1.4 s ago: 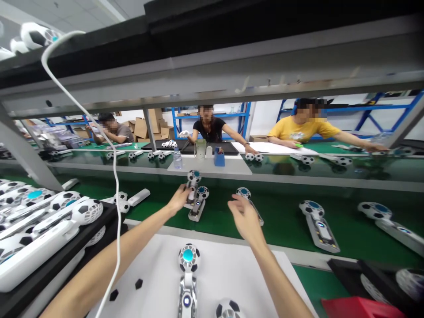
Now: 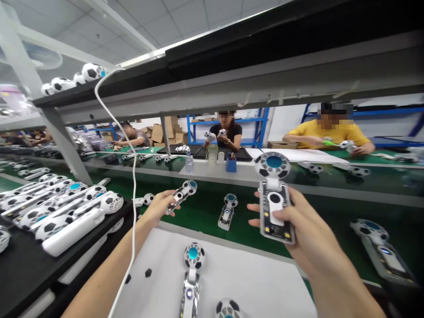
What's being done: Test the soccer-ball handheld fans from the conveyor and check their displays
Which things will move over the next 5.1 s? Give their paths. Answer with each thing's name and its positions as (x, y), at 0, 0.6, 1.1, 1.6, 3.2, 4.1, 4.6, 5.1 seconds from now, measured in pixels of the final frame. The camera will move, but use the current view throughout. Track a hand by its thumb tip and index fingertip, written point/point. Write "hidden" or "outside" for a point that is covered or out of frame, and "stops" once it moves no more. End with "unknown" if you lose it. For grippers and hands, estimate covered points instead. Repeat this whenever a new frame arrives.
soccer-ball handheld fan: (275, 196) (241, 204) (235, 208) (236, 209) hidden (308, 225) stops
soccer-ball handheld fan: (182, 194) (185, 187) (190, 195) (195, 200) (172, 196) (253, 224) stops
soccer-ball handheld fan: (142, 201) (142, 201) (142, 201) (142, 201) hidden (218, 208) (285, 202) (338, 205)
soccer-ball handheld fan: hidden hidden hidden hidden hidden (132, 189) (132, 189) (168, 185)
left hand: (177, 198)/(179, 193) (184, 200)/(190, 185) (190, 212)/(190, 186) (191, 209)/(191, 187) (185, 195)/(181, 192) (210, 184)/(215, 185) unknown
right hand: (270, 209)/(270, 185) (229, 214)/(226, 192) (215, 214)/(227, 189) (216, 211)/(227, 190) unknown

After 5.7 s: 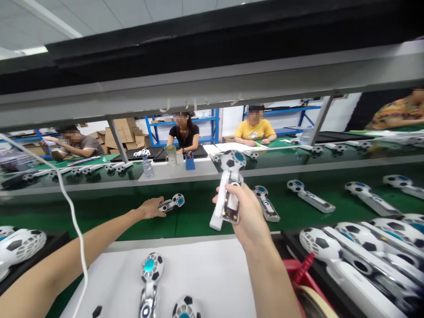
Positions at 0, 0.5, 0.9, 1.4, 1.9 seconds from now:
soccer-ball handheld fan: (231, 186) (196, 191) (183, 198) (183, 203) (179, 206)
soccer-ball handheld fan: (170, 204) (149, 202) (125, 211) (130, 207) (130, 210)
left hand: (168, 206)/(166, 204) (144, 207)/(153, 196) (119, 217)/(137, 205) (130, 223)/(138, 197) (130, 225)/(139, 199)
right hand: (223, 183)/(225, 183) (196, 195)/(189, 183) (169, 206)/(174, 184) (163, 212)/(183, 184) (159, 213)/(177, 187)

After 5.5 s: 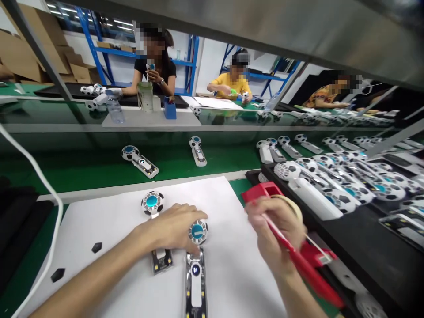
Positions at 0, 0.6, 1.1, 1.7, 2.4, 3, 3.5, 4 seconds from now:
red pen: (291, 250) (248, 265) (245, 248) (244, 250) (243, 253) (242, 253) (243, 252) (244, 249)
left hand: (201, 256)/(208, 218) (197, 247)/(197, 230) (202, 254)/(197, 229) stops
right hand: (255, 212)/(256, 217) (205, 246)/(203, 255) (206, 231)/(212, 229) (201, 227)/(217, 243) (201, 229)/(215, 245) (201, 226)/(216, 243) stops

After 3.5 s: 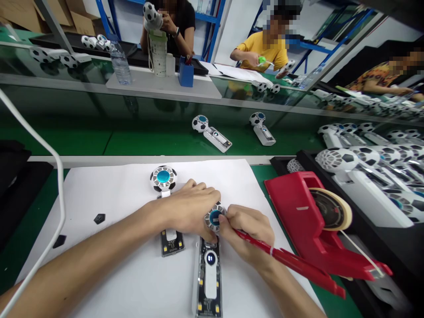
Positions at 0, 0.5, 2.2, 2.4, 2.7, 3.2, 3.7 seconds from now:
soccer-ball handheld fan: (168, 211) (168, 211) hidden (167, 210) (178, 252) (180, 254) (182, 253)
red pen: (285, 258) (289, 256) (381, 304) outside (290, 315) (194, 231) (185, 214)
right hand: (223, 215)/(245, 239) (224, 213)/(246, 237) (394, 296)/(417, 314) (370, 296)/outside (247, 237)/(279, 258) (191, 213)/(188, 204) (182, 205)/(188, 193)

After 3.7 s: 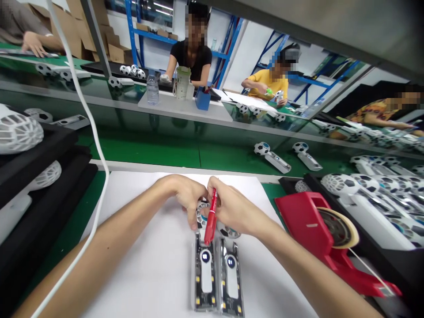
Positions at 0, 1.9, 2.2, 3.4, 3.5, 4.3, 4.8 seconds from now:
red pen: (211, 217) (261, 252) (260, 249) (260, 249) (260, 251) (260, 250) (357, 290)
right hand: (208, 210)/(215, 200) (218, 220)/(221, 212) (214, 219)/(226, 238) (212, 215)/(223, 239) (211, 216)/(223, 238) (212, 217)/(223, 239) (311, 237)/(269, 223)

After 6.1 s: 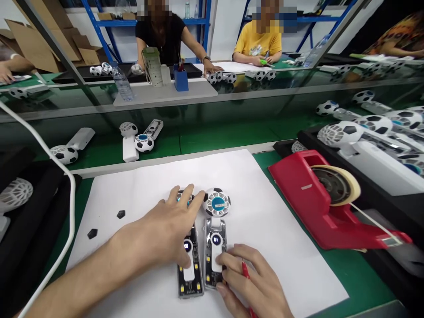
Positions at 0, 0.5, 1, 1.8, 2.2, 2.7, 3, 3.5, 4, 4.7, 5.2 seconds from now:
soccer-ball handheld fan: (187, 245) (187, 243) (189, 241) (186, 211) stops
soccer-ball handheld fan: (216, 238) (216, 239) (217, 237) (216, 205) stops
red pen: (248, 288) (249, 294) (251, 300) (321, 147) stops
soccer-ball handheld fan: (129, 141) (129, 141) (129, 141) (129, 141) (164, 132) (168, 134) (156, 134) (130, 90) (136, 88) (139, 86) (139, 89)
soccer-ball handheld fan: (149, 136) (149, 136) (149, 136) (149, 136) (149, 136) (207, 124) (211, 111) outside (190, 28) (178, 36) (179, 36)
left hand: (182, 263)/(203, 192) (182, 261)/(202, 191) (182, 267)/(204, 192) (167, 169)/(165, 156) (182, 149)/(174, 138) (187, 145)/(179, 138) (174, 131)/(169, 132) (88, 64)/(122, 48) (132, 76)/(130, 56) (142, 88)/(130, 53) (134, 79)/(136, 63)
right hand: (227, 277)/(223, 282) (226, 282)/(226, 287) (225, 288)/(225, 288) (354, 147)/(336, 113) (184, 129)/(178, 120) (216, 126)/(216, 121) (206, 106)/(206, 111) (238, 49)/(209, 43) (190, 77)/(188, 49) (186, 84)/(187, 38) (185, 81)/(192, 35)

